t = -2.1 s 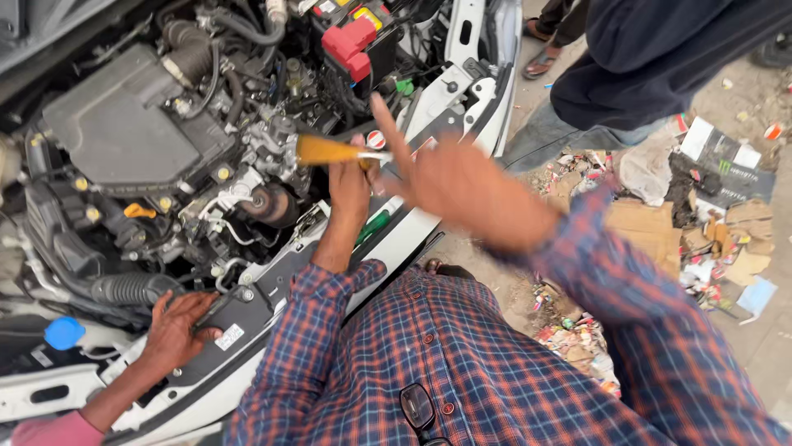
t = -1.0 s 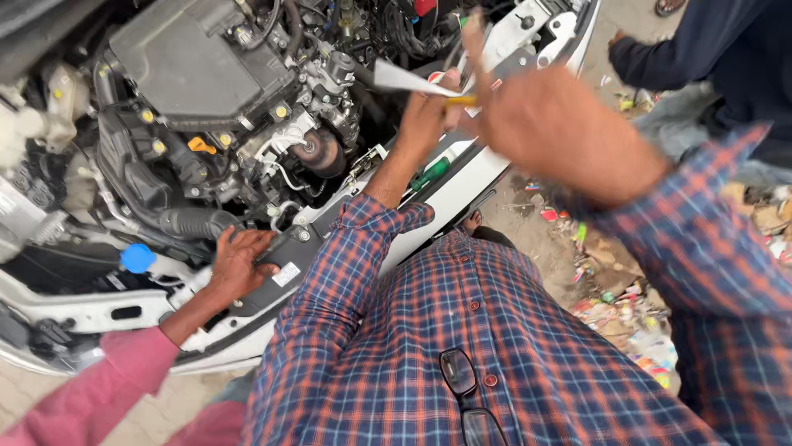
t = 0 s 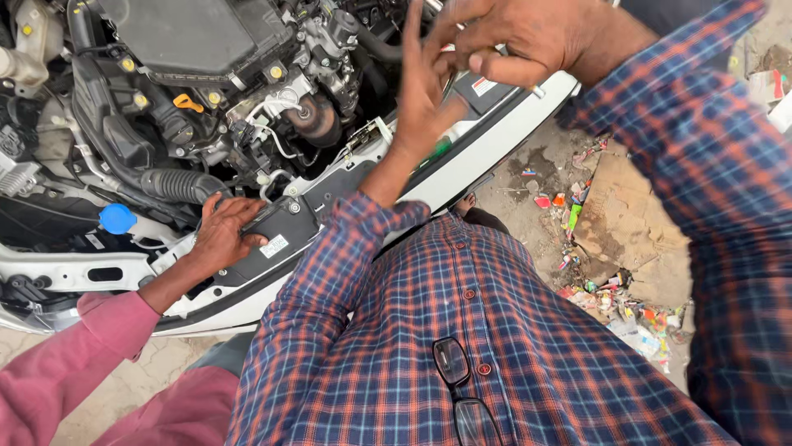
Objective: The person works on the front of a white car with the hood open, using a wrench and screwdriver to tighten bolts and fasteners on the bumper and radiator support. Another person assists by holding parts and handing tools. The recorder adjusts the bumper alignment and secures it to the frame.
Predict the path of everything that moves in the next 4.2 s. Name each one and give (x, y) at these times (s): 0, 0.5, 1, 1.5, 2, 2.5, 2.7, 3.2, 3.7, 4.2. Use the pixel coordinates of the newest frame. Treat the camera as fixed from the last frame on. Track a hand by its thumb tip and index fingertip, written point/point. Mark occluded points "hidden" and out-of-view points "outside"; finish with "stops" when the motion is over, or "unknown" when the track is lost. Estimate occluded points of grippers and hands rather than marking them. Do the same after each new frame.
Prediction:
T-handle socket wrench with yellow grip: (476, 43) (457, 75) (450, 91) (436, 100) (585, 34) outside outside outside outside outside
left hand: (268, 245)/(263, 205) (266, 246)/(261, 208) (265, 247)/(260, 209) (264, 247)/(260, 209) (333, 202)/(330, 162) outside/(592, 12) outside/(587, 9) outside outside outside
right hand: (467, 70)/(444, 68) (462, 72)/(461, 74) (455, 64)/(430, 32) (473, 54)/(477, 22) (610, 56)/outside outside outside outside outside outside

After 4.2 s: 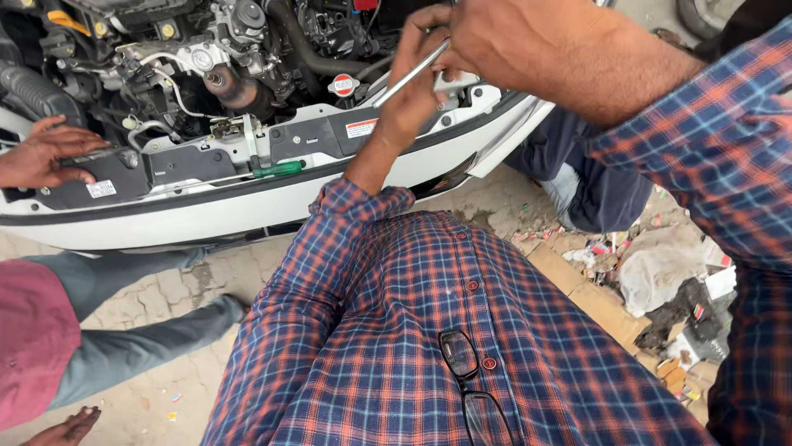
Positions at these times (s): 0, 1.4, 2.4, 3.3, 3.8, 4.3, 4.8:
T-handle socket wrench with yellow grip: (439, 52) (437, 41) (462, 42) (427, 64) (419, 81) (395, 146) (305, 299)
left hand: (442, 81)/(439, 18) outside/(476, 11) outside (430, 79)/(432, 81) (424, 77)/(433, 65) (400, 200)/(371, 147) (310, 309)/(309, 302)
right hand: (460, 58)/(488, 35) (433, 54)/(433, 69) (450, 28)/outside (424, 47)/(433, 35) (405, 61)/(438, 20) (397, 93)/(411, 103) (374, 265)/(375, 242)

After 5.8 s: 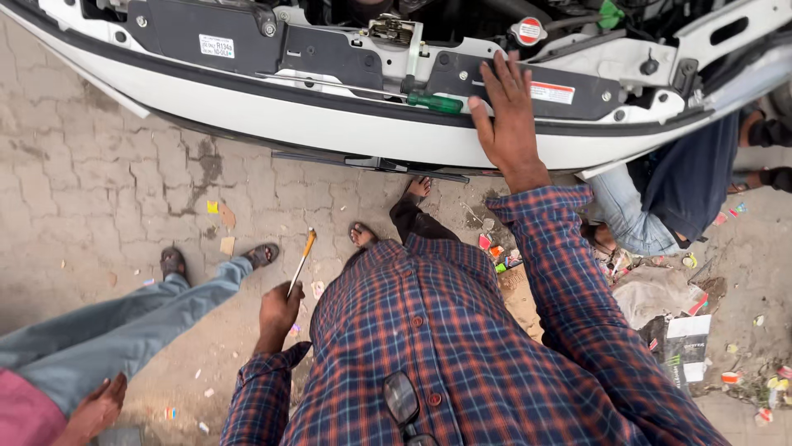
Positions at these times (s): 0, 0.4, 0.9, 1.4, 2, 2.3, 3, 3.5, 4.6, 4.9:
T-handle socket wrench with yellow grip: (297, 273) (280, 210) (102, 137) outside outside (58, 44) (264, 12) (271, 24) (236, 33) (232, 32)
green-handled screwdriver: (402, 97) (395, 101) (245, 166) (94, 165) (128, 96) (167, 129) (263, 78) (257, 66) (237, 82) (239, 86)
left hand: (299, 286)/(299, 297) (288, 216)/(301, 225) (139, 136)/(164, 140) outside/(19, 125) (25, 48)/(65, 56) (77, 69)/(89, 68) outside outside (32, 22)/outside (202, 185)/(182, 138)
right hand: (465, 109)/(478, 76) (426, 109)/(430, 94) (301, 168)/(286, 130) (134, 91)/(104, 22) (139, 129)/(138, 98) (180, 140)/(172, 130) (250, 74)/(255, 95) (258, 70)/(264, 102) (227, 75)/(248, 110) (226, 76)/(250, 115)

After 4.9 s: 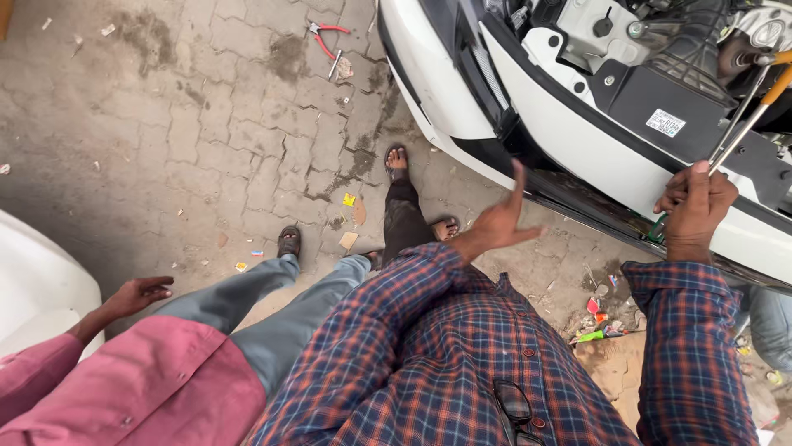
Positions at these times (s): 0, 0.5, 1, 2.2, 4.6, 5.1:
T-handle socket wrench with yellow grip: (749, 123) (734, 111) (726, 118) outside hidden hidden
green-handled screwdriver: (705, 167) (690, 156) (685, 137) (780, 60) outside hidden
left hand: (541, 226)/(511, 169) (407, 120)/(400, 114) outside (353, 131)/(361, 117) outside outside
right hand: (705, 157)/(675, 190) (693, 150)/(664, 182) (691, 144)/(664, 178) (739, 95)/(735, 105) unknown

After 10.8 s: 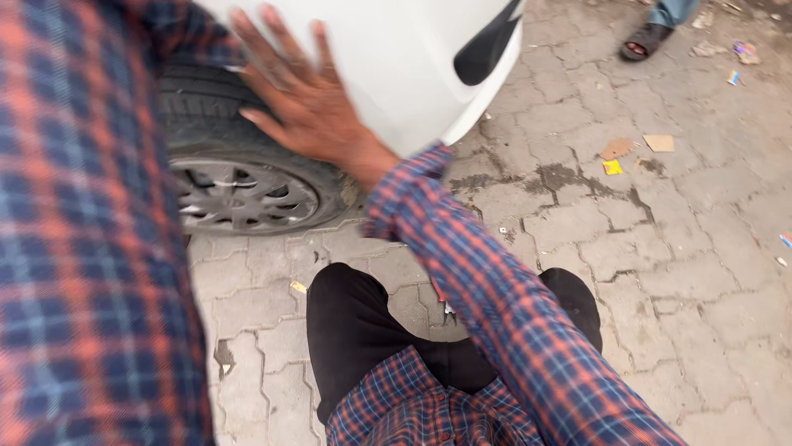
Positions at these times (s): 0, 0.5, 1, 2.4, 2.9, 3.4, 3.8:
right hand: (262, 117)/(260, 53) (448, 99)/(477, 92) (424, 163)/(440, 125) (484, 307)/(488, 315) (478, 335)/(479, 327) outside outside

